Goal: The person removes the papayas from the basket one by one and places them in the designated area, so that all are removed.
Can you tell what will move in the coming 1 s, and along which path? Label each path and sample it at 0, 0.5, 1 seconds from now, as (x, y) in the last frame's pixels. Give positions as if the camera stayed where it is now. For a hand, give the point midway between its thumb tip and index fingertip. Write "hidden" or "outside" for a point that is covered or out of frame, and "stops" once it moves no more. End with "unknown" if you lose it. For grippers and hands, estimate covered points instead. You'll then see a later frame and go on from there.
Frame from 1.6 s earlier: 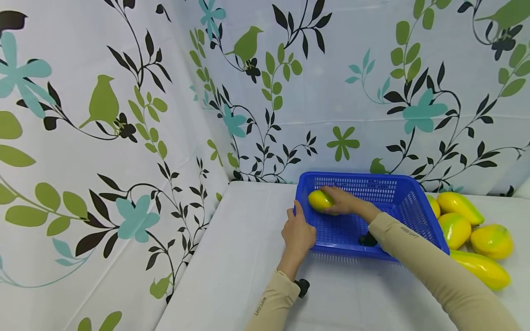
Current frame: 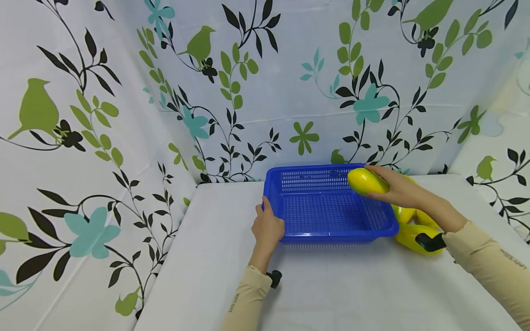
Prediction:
yellow-green papaya: (369, 183) (413, 197) hidden
right hand: (361, 181) (407, 195) unknown

